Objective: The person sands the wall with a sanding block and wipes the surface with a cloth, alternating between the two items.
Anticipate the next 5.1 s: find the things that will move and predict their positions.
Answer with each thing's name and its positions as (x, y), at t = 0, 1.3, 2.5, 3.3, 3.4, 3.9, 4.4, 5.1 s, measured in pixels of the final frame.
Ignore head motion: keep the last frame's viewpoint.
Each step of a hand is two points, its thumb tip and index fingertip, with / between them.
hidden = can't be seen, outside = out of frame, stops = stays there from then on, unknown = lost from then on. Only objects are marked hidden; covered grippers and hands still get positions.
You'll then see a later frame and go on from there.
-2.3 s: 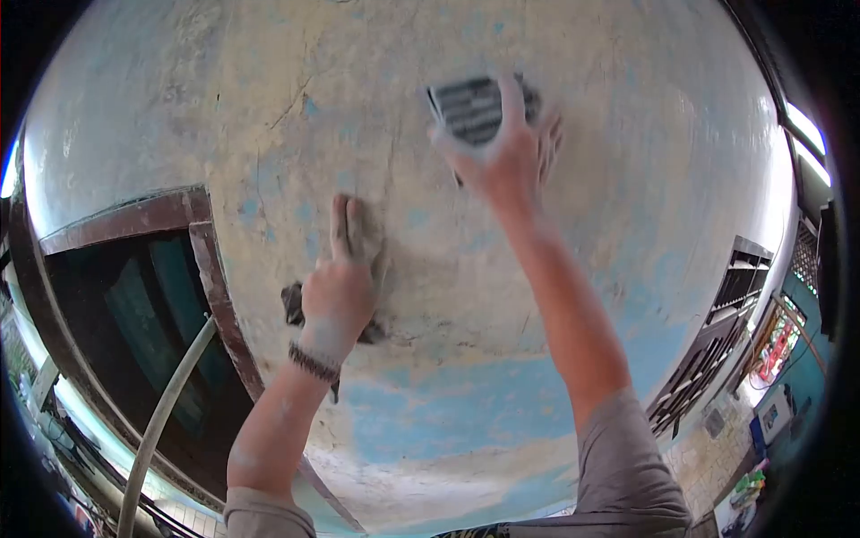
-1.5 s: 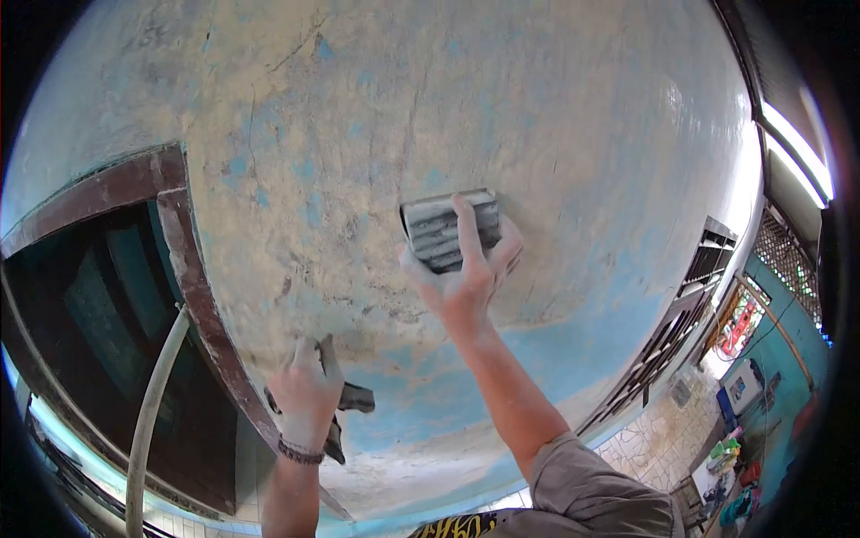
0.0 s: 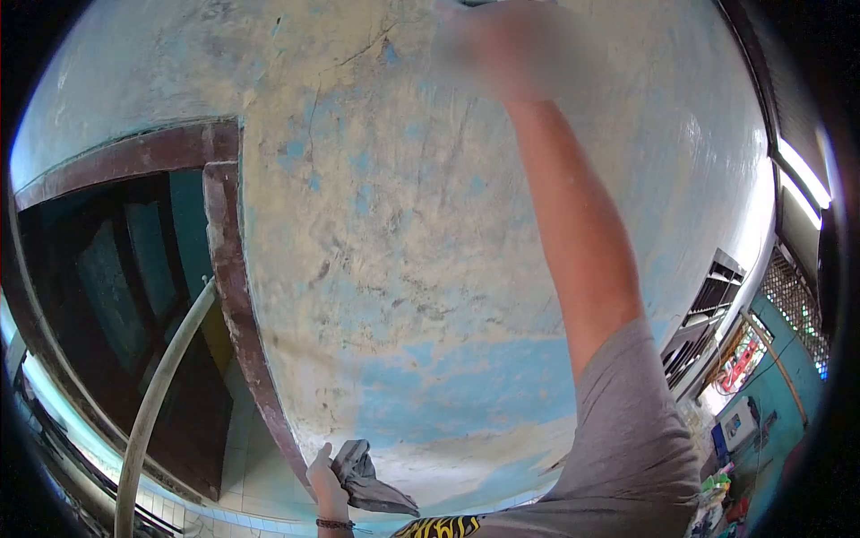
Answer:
gray ridged sanding block: (481, 4) outside (415, 267) (372, 279) (363, 212) (302, 201) (276, 142) (253, 204)
crumpled gray cloth: (365, 482) (346, 437) (281, 240) (305, 374) (296, 380) (311, 401) (319, 395) (324, 409)
left hand: (323, 447)/(329, 459) (309, 411)/(316, 410) (313, 124)/(262, 86) (313, 288)/(264, 243) (312, 306)/(265, 267) (319, 337)/(313, 349) (325, 345)/(317, 349) (322, 352)/(312, 355)
right hand: outside (354, 20)/outside (420, 298)/(385, 256) (379, 322)/(338, 283) (364, 254)/(325, 203) (306, 254)/(269, 197) (274, 173)/(242, 112) (254, 234)/(223, 184)

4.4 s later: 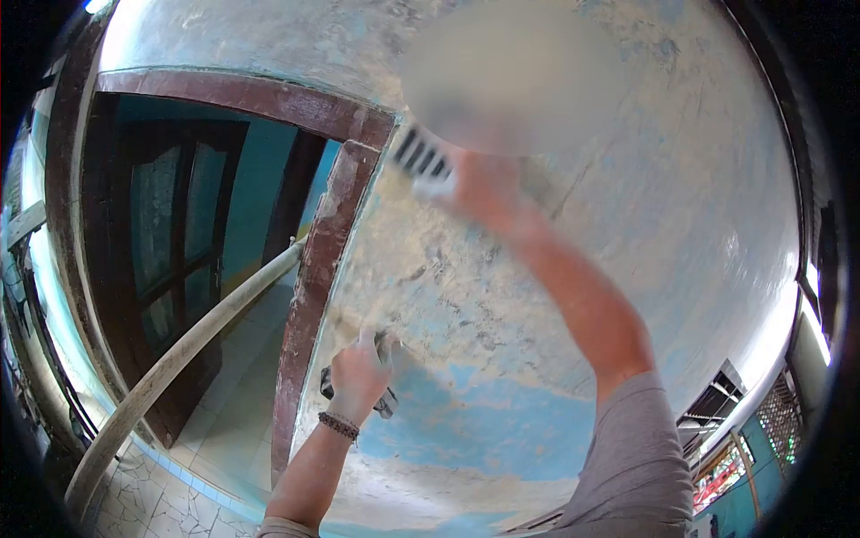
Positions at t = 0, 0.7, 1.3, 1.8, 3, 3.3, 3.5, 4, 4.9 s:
gray ridged sanding block: (433, 152) (393, 194) (475, 80) (473, 141) (509, 119) (508, 146) (425, 237) (515, 137) (520, 141)
crumpled gray cloth: (363, 383) (364, 397) (353, 435) (327, 468) (382, 167) (377, 184) (368, 167) (323, 181) (355, 189)
left hand: (387, 340)/(374, 342) (382, 345)/(369, 345) (362, 375)/(339, 380) (324, 447)/(320, 446) (363, 181)/(371, 146) (386, 147)/(375, 116) (370, 103)/(366, 93) (355, 87)/(356, 80) (349, 130)/(357, 96)
right hand: (418, 176)/(415, 114) (379, 220)/(373, 165) (457, 113)/(462, 56) (443, 174)/(446, 115) (494, 146)/(497, 89) (478, 172)/(484, 113) (442, 277)/(413, 237) (495, 160)/(497, 104) (497, 164)/(501, 106)

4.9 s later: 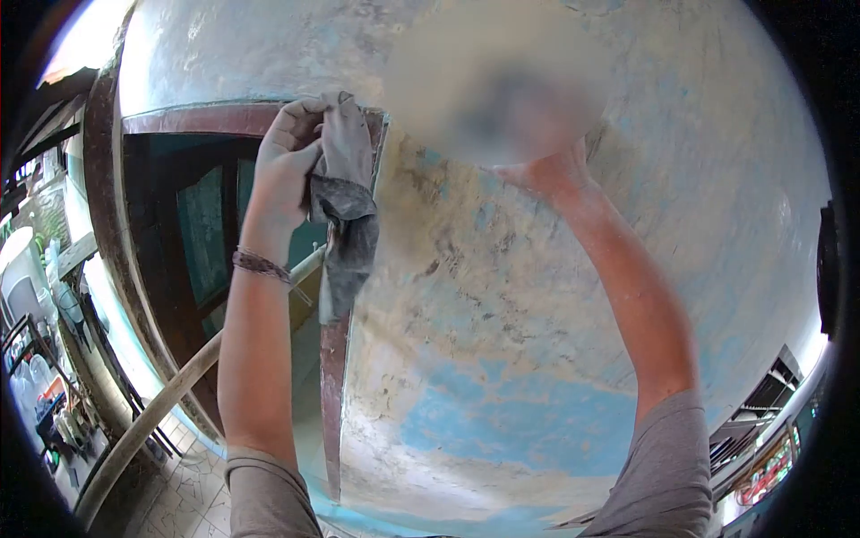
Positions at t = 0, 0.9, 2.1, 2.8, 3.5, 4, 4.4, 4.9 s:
gray ridged sanding block: (511, 116) (419, 231) (467, 140) (398, 196) (384, 311) (450, 314) (611, 134) (646, 221)
crumpled gray cloth: (344, 195) (352, 166) (337, 229) (330, 229) (331, 229) (353, 241) (395, 261) (502, 263)
left hand: (328, 141)/(328, 107) (339, 142)/(358, 113) (329, 213)/(347, 180) (310, 216)/(334, 182) (301, 213)/(321, 187) (342, 231)/(350, 201) (414, 270)/(402, 230) (527, 285)/(519, 250)
right hand: (494, 145)/(479, 82) (423, 268)/(390, 226) (453, 171)/(432, 118) (390, 220)/(373, 178) (381, 333)/(367, 315) (449, 327)/(421, 311) (582, 146)/(604, 93) (608, 237)/(637, 192)

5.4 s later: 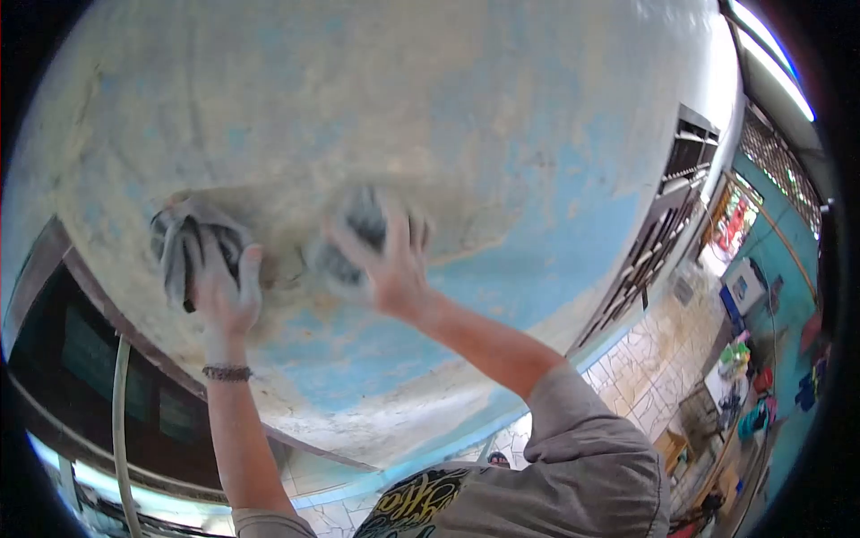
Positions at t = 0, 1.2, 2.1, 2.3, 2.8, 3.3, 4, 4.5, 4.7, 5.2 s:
gray ridged sanding block: (367, 238) (509, 194) (539, 152) (530, 218) (527, 217) (539, 209) (567, 121) (553, 218) (571, 162) (581, 174)
crumpled gray cloth: (199, 249) (280, 246) (273, 250) stops
left hand: (252, 248)/(203, 219) (336, 235)/(278, 211) (338, 245)/(273, 220) (342, 248)/(272, 222) (331, 249)/(263, 228) stops
right hand: (332, 268)/(329, 227) (473, 201)/(521, 172) (506, 163)/(547, 132) (502, 228)/(537, 202) (496, 230)/(534, 201) (507, 219)/(545, 189) (533, 125)/(577, 95) (525, 228)/(560, 201) (541, 169)/(578, 145) (555, 179)/(588, 157)

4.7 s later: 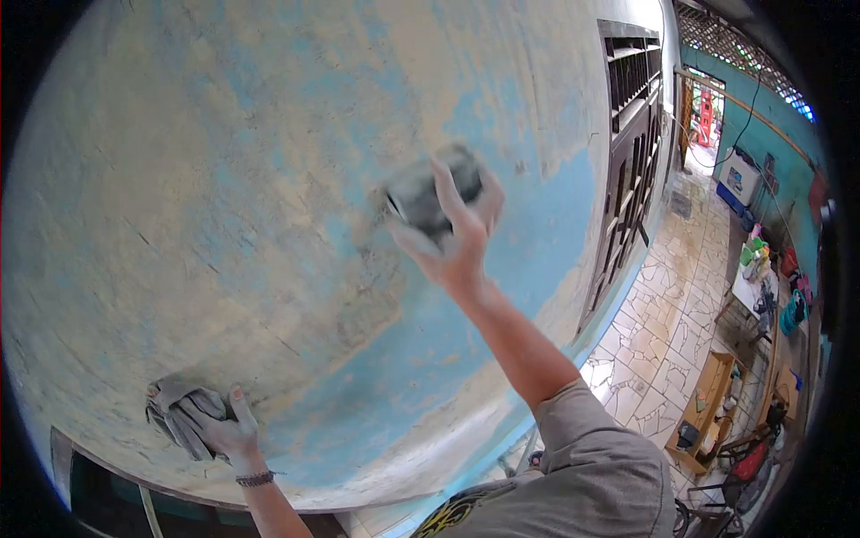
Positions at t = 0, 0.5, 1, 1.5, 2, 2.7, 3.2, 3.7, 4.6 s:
gray ridged sanding block: (434, 194) (465, 196) (417, 134) (405, 170) (415, 261) (385, 177) (435, 244) (467, 286) (447, 123)
right hand: (397, 224)/(434, 166) (431, 219)/(465, 168) (379, 164)/(413, 97) (368, 206)/(398, 143) (388, 278)/(417, 234) (351, 212)/(386, 146) (407, 268)/(434, 213) (443, 309)/(464, 276) (411, 157)/(445, 96)

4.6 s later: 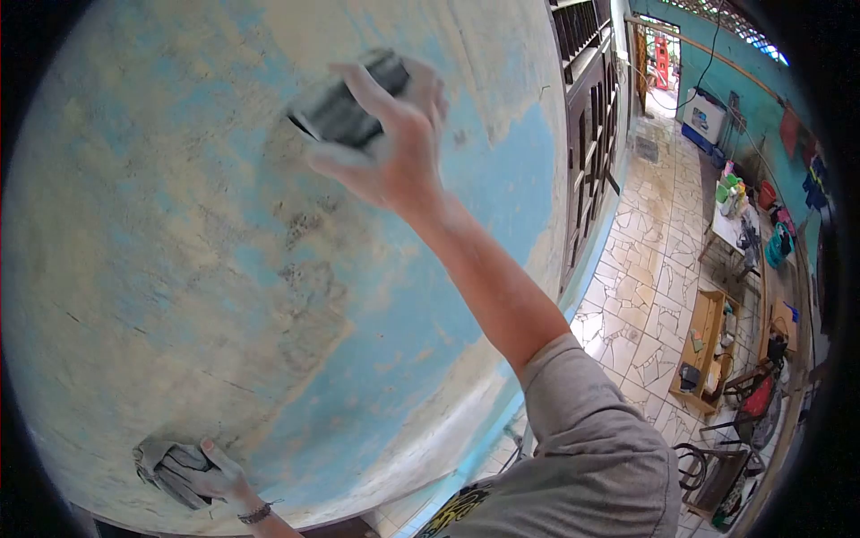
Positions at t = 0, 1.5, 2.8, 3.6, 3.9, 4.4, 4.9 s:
gray ridged sanding block: (349, 105) (462, 244) (481, 166) (502, 279) (473, 207) (485, 193) (478, 177)
crumpled gray cloth: (172, 469) (179, 472) (185, 470) (219, 464) (229, 454) hidden hidden
left hand: (200, 438)/(156, 448) (196, 442)/(157, 449) (208, 450)/(171, 452) (237, 435)/(205, 442) (238, 417)/(198, 440) (239, 407)/(197, 433) (241, 413)/(199, 444)
right hand: (315, 155)/(340, 75) (436, 258)/(460, 215) (467, 171)/(481, 138) (489, 300)/(503, 261) (454, 240)/(471, 189) (464, 222)/(479, 176) (459, 203)/(473, 157)

